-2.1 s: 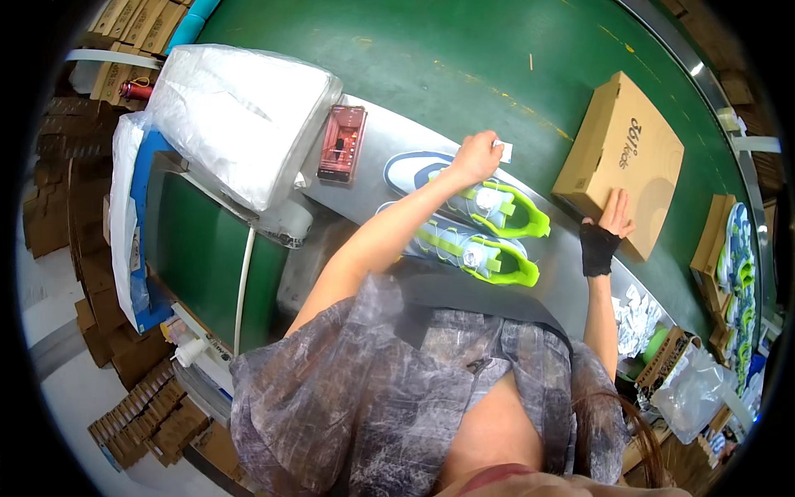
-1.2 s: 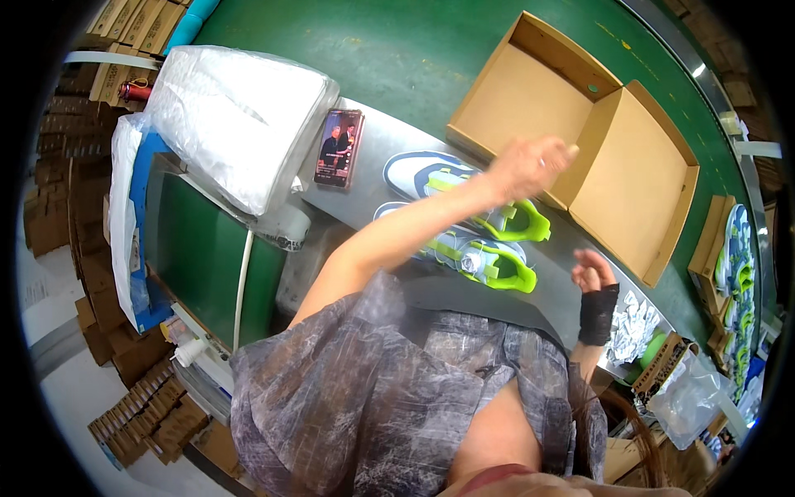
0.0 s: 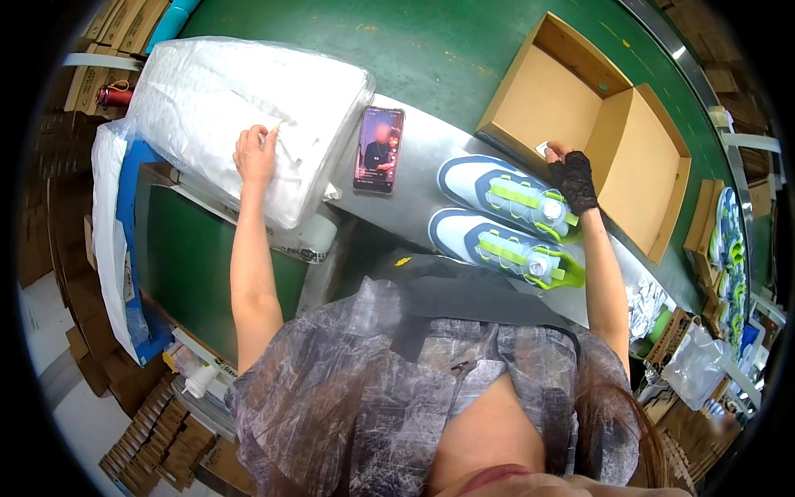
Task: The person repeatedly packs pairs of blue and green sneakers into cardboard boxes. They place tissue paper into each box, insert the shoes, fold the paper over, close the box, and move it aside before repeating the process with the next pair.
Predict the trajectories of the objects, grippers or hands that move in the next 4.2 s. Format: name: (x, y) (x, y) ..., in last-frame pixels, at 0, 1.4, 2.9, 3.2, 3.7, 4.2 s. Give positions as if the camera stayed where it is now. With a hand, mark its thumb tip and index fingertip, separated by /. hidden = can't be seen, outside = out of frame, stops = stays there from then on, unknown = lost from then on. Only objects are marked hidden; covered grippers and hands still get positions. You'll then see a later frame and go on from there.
brown cardboard shoebox: (586, 134) (581, 101) stops
blue and green sneaker: (503, 248) (503, 248) (643, 124) (565, 100) hidden hidden
white patterned tissue sheet: (242, 118) (585, 149) (566, 89) (634, 111) (587, 98) (588, 98)
left hand: (276, 133)/(265, 135) (465, 80)/(445, 31) (456, 39)/(445, 44) (568, 62)/(563, 70) (542, 127)/(542, 96) (497, 117)/(491, 87)
right hand: (547, 151)/(550, 146) (682, 274)/(676, 271) (660, 154)/(656, 178) (578, 114)/(571, 126) (561, 135)/(562, 127) (625, 221)/(628, 215)

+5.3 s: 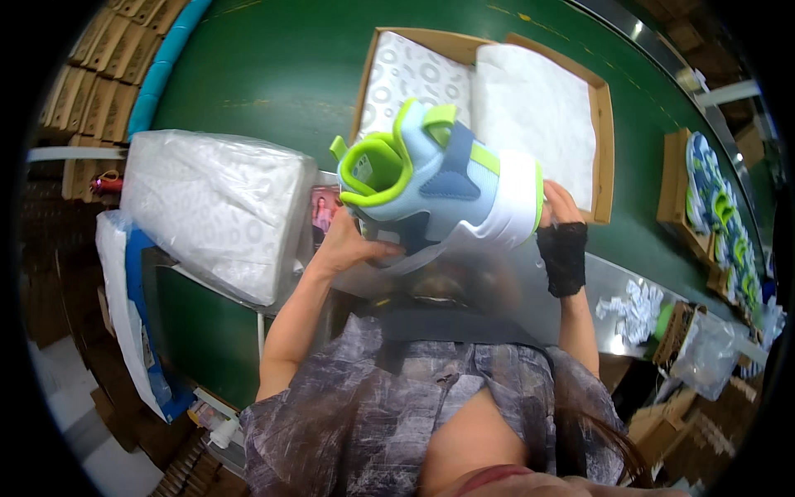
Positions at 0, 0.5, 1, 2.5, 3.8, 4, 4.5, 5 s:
brown cardboard shoebox: (482, 118) (483, 116) (512, 122) (486, 166) (321, 207) (230, 237) (202, 371) (181, 369)
blue and green sneaker: (435, 193) (432, 90) (494, 122) hidden hidden hidden hidden hidden
small white desiccant packet: hidden hidden hidden hidden (528, 262) (527, 251) (525, 250) (467, 272)
left hand: (400, 250)/(394, 202) (428, 86)/(425, 93) (514, 145)/(466, 127) (476, 174)/(451, 169) (217, 216)/(249, 189) (172, 288)/(182, 262) (215, 330)/(230, 315) (460, 273)/(469, 268)
right hand: (537, 200)/(541, 186) (535, 201)/(542, 196) (557, 200)/(550, 200) (493, 256)/(502, 228) (540, 260)/(537, 249) (532, 250)/(534, 240) (529, 249)/(533, 239) (478, 265)/(477, 250)

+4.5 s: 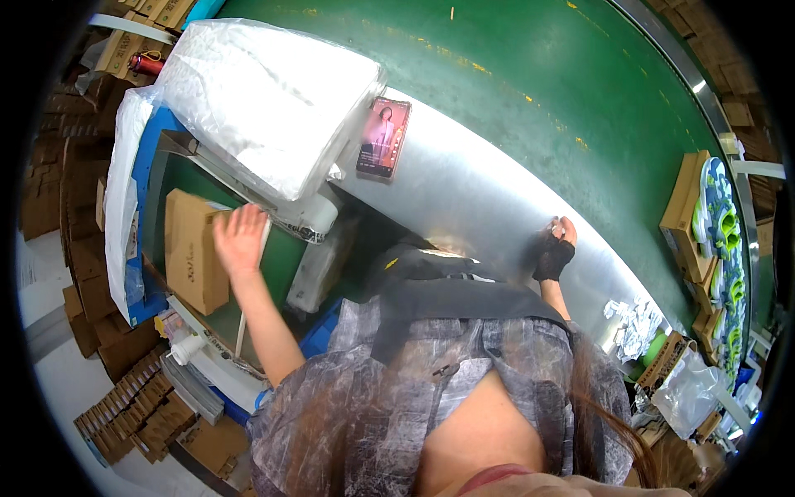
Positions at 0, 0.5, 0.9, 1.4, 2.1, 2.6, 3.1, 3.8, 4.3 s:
brown cardboard shoebox: (196, 248) (176, 231) (176, 231) hidden hidden hidden hidden hidden hidden
brown cardboard shoebox: (682, 214) (682, 214) (682, 214) (682, 214) (682, 214) (682, 214) (679, 187) (611, 164) (606, 150)
blue and green sneaker: (709, 209) (709, 209) (709, 209) (709, 209) (664, 206) (510, 243) (499, 242) stops
blue and green sneaker: (730, 224) (730, 224) (730, 224) (730, 224) (695, 203) (541, 198) (523, 195) stops
small white desiccant packet: (555, 226) (513, 215) (527, 236) (515, 217) (514, 186) (580, 167) (563, 169) (551, 150) (537, 131)
left hand: (221, 219)/(240, 211) (507, 213)/(512, 214) (519, 227)/(521, 230) (502, 211)/(498, 209) (506, 188)/(504, 192) (570, 168)/(560, 167) (556, 170)/(547, 174) (570, 159)/(561, 147) (293, 120)/(277, 115)
right hand: (558, 227)/(564, 219) (523, 213)/(523, 201) (531, 233)/(529, 222) (664, 226)/(683, 227) (672, 253)/(684, 244) (555, 282)/(562, 268) (658, 217)/(677, 199) (641, 273)/(626, 264) (571, 178)/(573, 166)

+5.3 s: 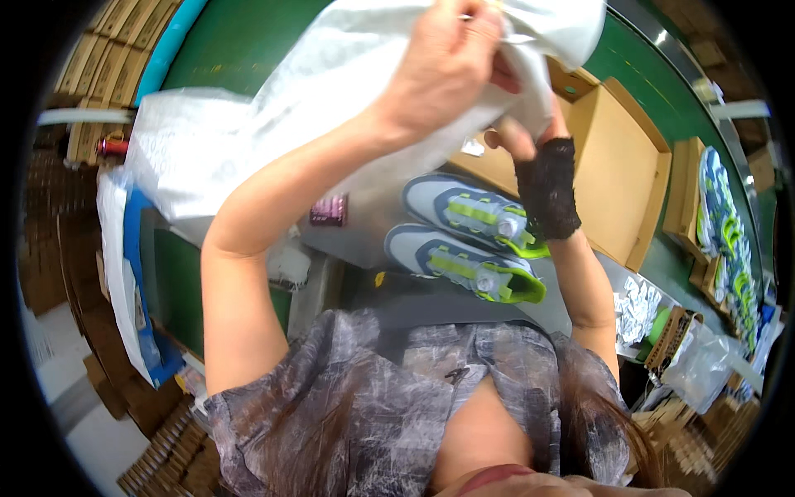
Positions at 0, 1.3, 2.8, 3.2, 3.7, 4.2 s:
brown cardboard shoebox: (602, 168) (602, 168) (602, 168) (602, 168) (496, 90) (499, 103)
blue and green sneaker: (463, 263) (464, 259) (469, 94) (485, 112) hidden hidden
blue and green sneaker: (472, 215) (472, 215) (472, 215) (472, 215) (472, 215) (489, 211)
white patterned tissue sheet: (360, 87) (569, 153) (548, 107) (528, 73) (500, 89) (479, 88)
left hand: (497, 33)/(495, 30) (450, 93)/(447, 97) (405, 69)/(414, 70) (475, 70)/(477, 79) (493, 148)/(489, 123) (482, 235)/(489, 187)
right hand: (507, 130)/(526, 86) (504, 294)/(506, 287) (489, 102)/(489, 106) (478, 112)/(469, 112) (550, 160)/(569, 140) (567, 230)/(559, 225)

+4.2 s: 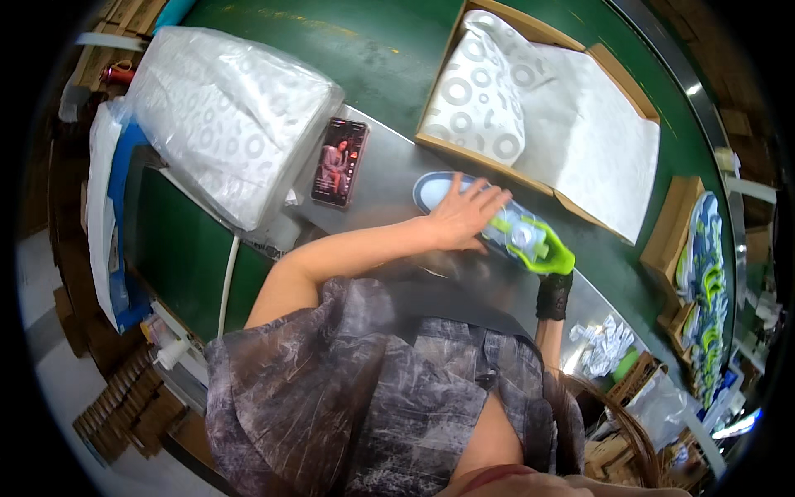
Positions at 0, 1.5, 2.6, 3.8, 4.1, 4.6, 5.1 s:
brown cardboard shoebox: (534, 118) (549, 96) (370, 68) (174, 280) (174, 280) hidden hidden
blue and green sneaker: (497, 224) (557, 96) hidden hidden hidden hidden hidden
small white desiccant packet: hidden hidden hidden hidden (578, 326) (565, 306) (464, 270)
left hand: (485, 246)/(504, 201) (459, 69)/(467, 80) (206, 79)/(266, 55) (438, 208)/(441, 208) (460, 219)/(458, 217) (549, 281)/(543, 289) (489, 247)/(490, 256)
right hand: (566, 255)/(559, 248) (583, 191)/(602, 166) (569, 228)/(584, 217) (521, 299)/(538, 293) (574, 323)/(582, 324) (564, 308)/(570, 299) (672, 259)/(697, 251)

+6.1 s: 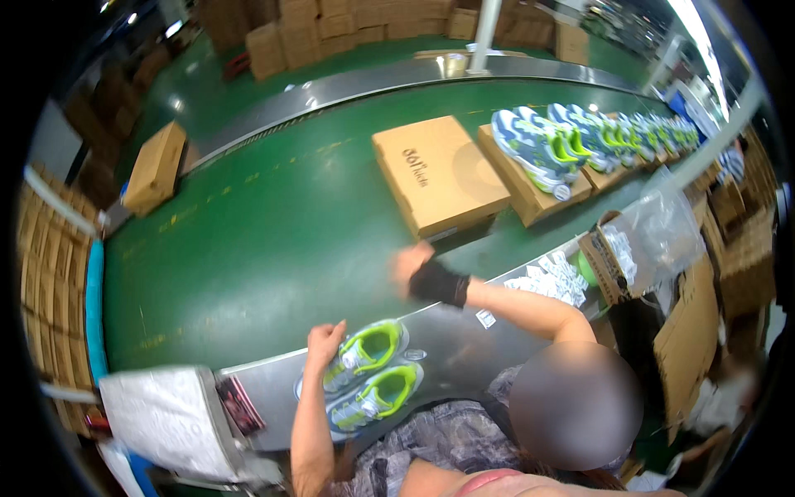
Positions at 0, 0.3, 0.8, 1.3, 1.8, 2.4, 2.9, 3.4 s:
brown cardboard shoebox: (440, 174) (424, 180) (341, 253) (309, 301) (309, 293) (315, 286) stops
white patterned tissue sheet: hidden hidden hidden hidden (182, 418) (130, 442) (161, 368) (186, 329)
left hand: (344, 323)/(340, 338) (349, 322)/(345, 331) (337, 278)/(333, 281) (286, 339)/(276, 333) (197, 424)/(191, 425) (115, 434)/(105, 422) (99, 328)/(112, 327) (135, 310)/(138, 298)
right hand: (403, 285)/(403, 279) (438, 228)/(422, 208) (422, 248)/(428, 213) (456, 288)/(453, 300) (314, 350)/(298, 327) (279, 387)/(253, 356) (173, 312)/(176, 306) (192, 248)/(213, 250)

